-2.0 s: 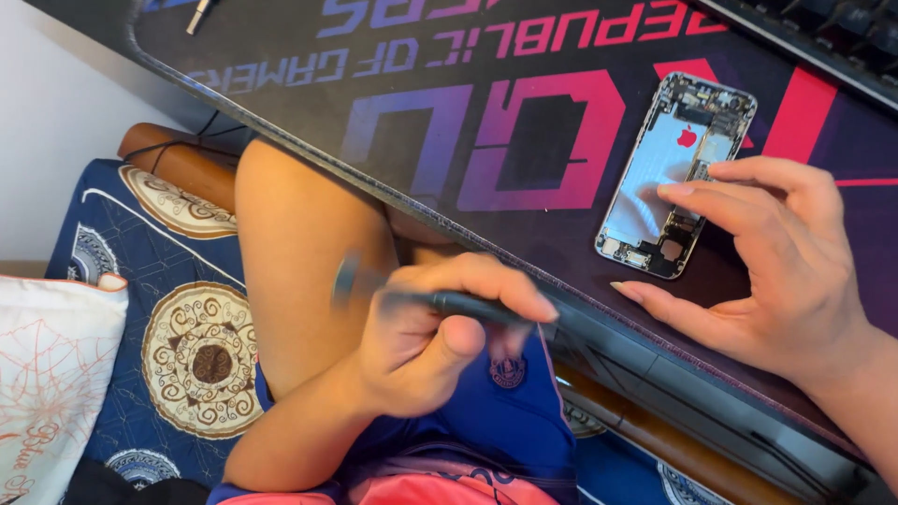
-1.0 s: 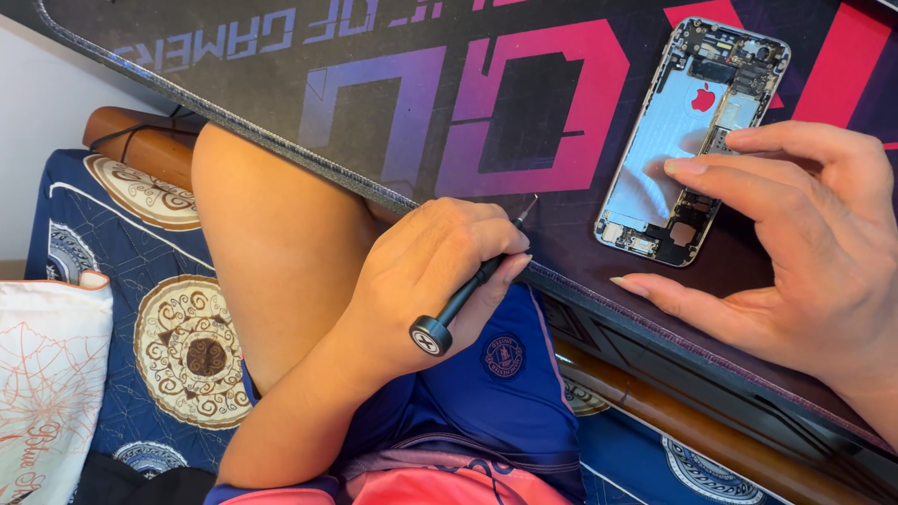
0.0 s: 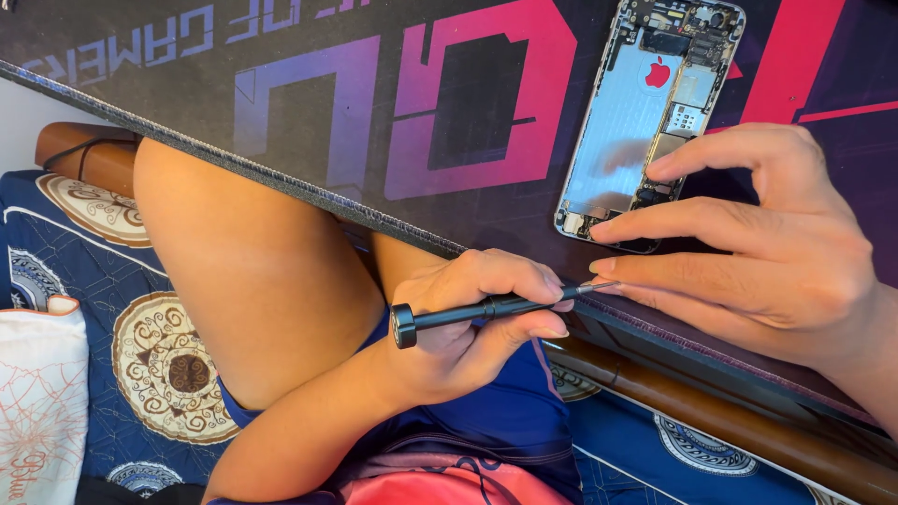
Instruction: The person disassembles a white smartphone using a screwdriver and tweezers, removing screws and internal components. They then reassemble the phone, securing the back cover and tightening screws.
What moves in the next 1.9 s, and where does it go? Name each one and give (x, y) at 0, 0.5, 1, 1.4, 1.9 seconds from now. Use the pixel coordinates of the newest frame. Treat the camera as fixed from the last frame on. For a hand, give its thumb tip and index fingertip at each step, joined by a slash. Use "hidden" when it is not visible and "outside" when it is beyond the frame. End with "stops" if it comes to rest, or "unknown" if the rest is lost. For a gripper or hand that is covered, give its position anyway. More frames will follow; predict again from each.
black precision screwdriver: (494, 307) (491, 307) (468, 302) (458, 329) (582, 248)
left hand: (556, 330)/(546, 289) (554, 328)/(546, 289) (538, 327)/(520, 286) (609, 293)/(550, 227) (559, 220)/(589, 244)
right hand: (607, 271)/(600, 261) (607, 271)/(599, 260) (599, 282)/(612, 256) (627, 286)/(642, 235) (622, 300)/(674, 303)

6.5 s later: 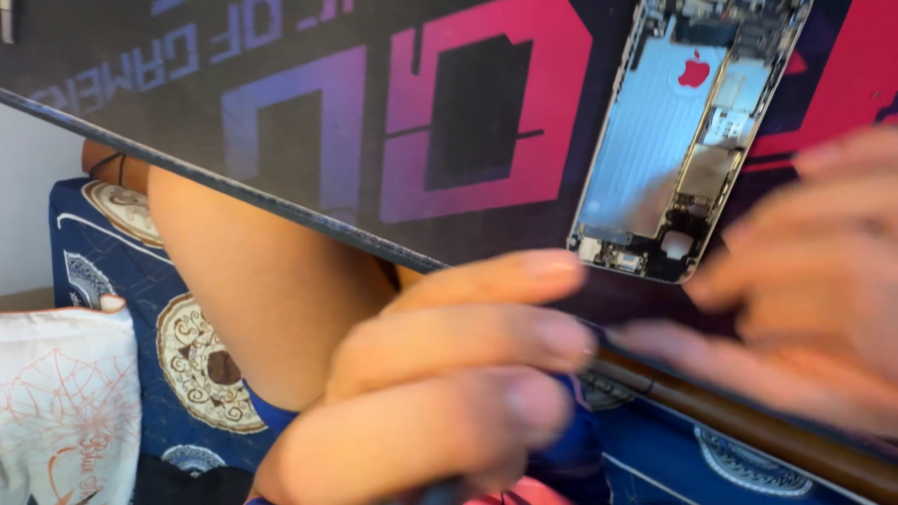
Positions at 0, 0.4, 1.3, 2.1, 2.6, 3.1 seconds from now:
black precision screwdriver: (449, 492) (395, 222) (231, 258) hidden hidden hidden
open phone chassis with red Apple logo: (683, 133) (647, 141) (489, 192) hidden hidden hidden
left hand: (603, 381)/(572, 395) (615, 315)/(611, 263) (500, 271)/(410, 168) unknown
right hand: (639, 321)/(722, 270) (544, 460)/(632, 454) (573, 493)/(656, 462) (572, 493)/(629, 448) (563, 484)/(639, 460) (572, 486)/(635, 478)

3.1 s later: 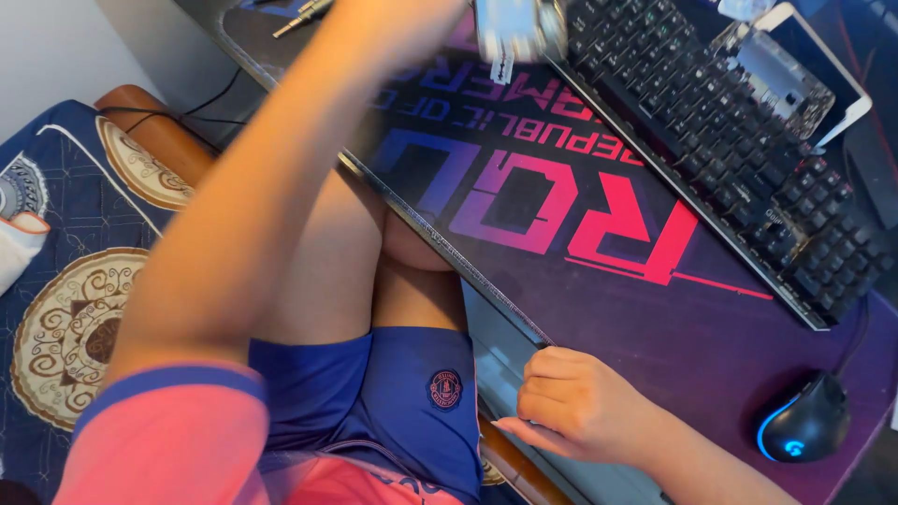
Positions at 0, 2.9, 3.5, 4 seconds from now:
black precision screwdriver: hidden (531, 296) (545, 302) (544, 282)

